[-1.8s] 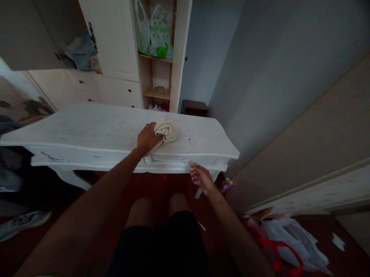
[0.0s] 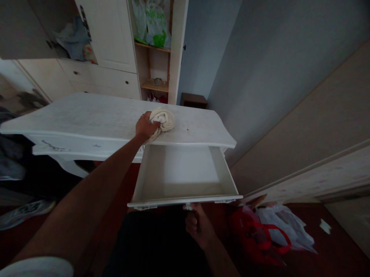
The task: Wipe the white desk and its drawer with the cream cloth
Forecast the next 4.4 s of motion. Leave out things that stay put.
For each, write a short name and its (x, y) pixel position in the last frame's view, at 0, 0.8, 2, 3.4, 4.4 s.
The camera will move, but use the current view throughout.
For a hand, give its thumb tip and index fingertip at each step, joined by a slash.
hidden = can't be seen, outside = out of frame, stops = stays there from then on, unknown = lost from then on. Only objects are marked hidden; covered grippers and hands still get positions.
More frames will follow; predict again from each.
cream cloth: (162, 121) (162, 121) (166, 166) (195, 161) (205, 178)
white desk drawer: (185, 175) (187, 181) (189, 183) (185, 182) (182, 181)
left hand: (158, 122)/(154, 116) (157, 124)/(154, 117) (180, 170)/(170, 156) (204, 171)/(204, 153) (216, 197)/(218, 184)
right hand: (191, 202)/(185, 210) (189, 211)/(185, 220) (191, 214)/(186, 216) (189, 215)/(186, 223) (188, 215)/(187, 215)

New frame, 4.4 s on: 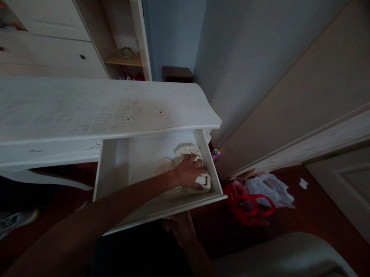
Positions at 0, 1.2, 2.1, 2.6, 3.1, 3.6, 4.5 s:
cream cloth: (188, 168) (146, 160) (132, 192) (179, 197) (211, 172) (199, 147) (108, 185)
white desk drawer: (159, 177) (161, 176) (169, 176) (162, 176) (155, 177) (155, 177) (167, 175)
left hand: (201, 186)/(203, 172) (161, 175)/(162, 158) (136, 215)/(142, 197) (190, 223)/(191, 195) (225, 185)/(231, 174) (207, 149)/(209, 135) (107, 181)/(106, 164)

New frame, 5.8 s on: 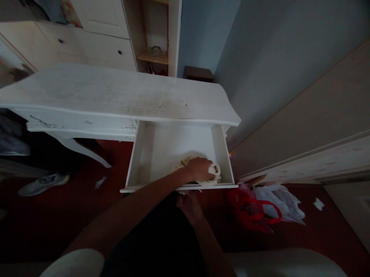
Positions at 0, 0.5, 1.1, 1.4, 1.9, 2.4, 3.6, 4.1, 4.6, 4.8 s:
cream cloth: (199, 168) (200, 165) (161, 166) (159, 166) (157, 161) (155, 140) (164, 73) (159, 84) (155, 93) (154, 96)
white desk drawer: (179, 155) (178, 156) (184, 158) (185, 159) (185, 159) (186, 160) hidden (182, 160) stops
left hand: (214, 177)/(210, 168) (216, 175)/(215, 167) (163, 175)/(171, 163) (157, 181)/(166, 160) (151, 170)/(167, 155) (157, 139)/(167, 135) (166, 82)/(163, 56) unknown

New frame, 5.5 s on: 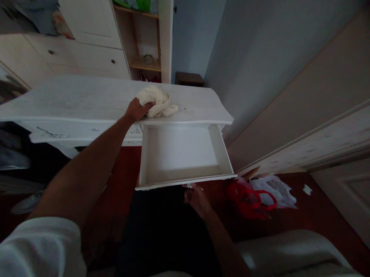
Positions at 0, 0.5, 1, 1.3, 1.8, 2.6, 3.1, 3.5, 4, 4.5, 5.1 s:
cream cloth: (156, 102) (156, 103) (157, 103) (157, 103) (156, 102) (157, 103) (156, 103) (155, 103) (157, 110) (157, 142) (179, 142)
white desk drawer: (184, 155) (183, 155) (185, 149) (185, 143) (183, 135) (182, 132) (182, 129) stops
left hand: (154, 104)/(149, 98) (154, 104)/(150, 98) (154, 104)/(150, 98) (154, 104)/(151, 99) (153, 105)/(151, 100) (154, 104)/(151, 99) (152, 107)/(148, 96) (151, 107)/(146, 97) (154, 112)/(145, 100) (155, 144)/(149, 132) (179, 147)/(183, 137)
right hand: (192, 183)/(185, 186) (192, 182)/(183, 187) (195, 170)/(187, 179) (193, 157)/(185, 165) (189, 141)/(183, 148) (185, 126)/(179, 134) (194, 124)/(196, 130) (210, 100)/(211, 106) stops

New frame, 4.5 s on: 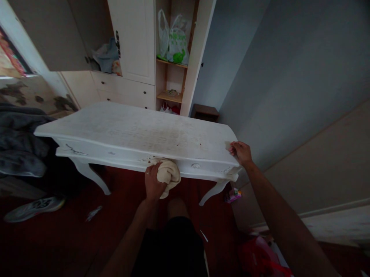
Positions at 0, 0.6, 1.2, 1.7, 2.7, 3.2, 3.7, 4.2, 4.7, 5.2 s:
cream cloth: (168, 175) (190, 177) (209, 179) (208, 181) (220, 178) (213, 181) (177, 178) (168, 175) (183, 121) (196, 141)
left hand: (166, 177)/(162, 163) (190, 184)/(196, 173) (209, 189)/(211, 175) (209, 187)/(218, 177) (233, 186)/(234, 181) (220, 192)/(221, 184) (180, 187)/(185, 176) (162, 176)/(165, 163) (178, 122)/(178, 108) (196, 149)/(195, 135)

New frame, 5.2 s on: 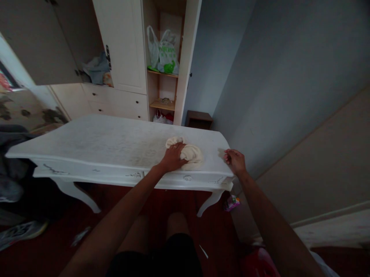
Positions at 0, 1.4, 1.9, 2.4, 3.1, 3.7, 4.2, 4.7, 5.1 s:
cream cloth: (186, 152) (181, 154) (181, 154) (176, 152) (211, 152) (216, 153) stops
left hand: (187, 161)/(186, 145) (142, 141)/(138, 148) (144, 141)/(141, 148) (144, 141)/(141, 148) (145, 142)/(144, 148) (146, 146)/(147, 153) (174, 178)/(177, 184) (187, 177)/(191, 179) (188, 177)/(192, 179)
right hand: (226, 149)/(225, 152) (222, 150)/(222, 154) (176, 153)/(183, 132) (174, 161)/(171, 149) (207, 156)/(209, 142) (229, 149)/(229, 158) stops

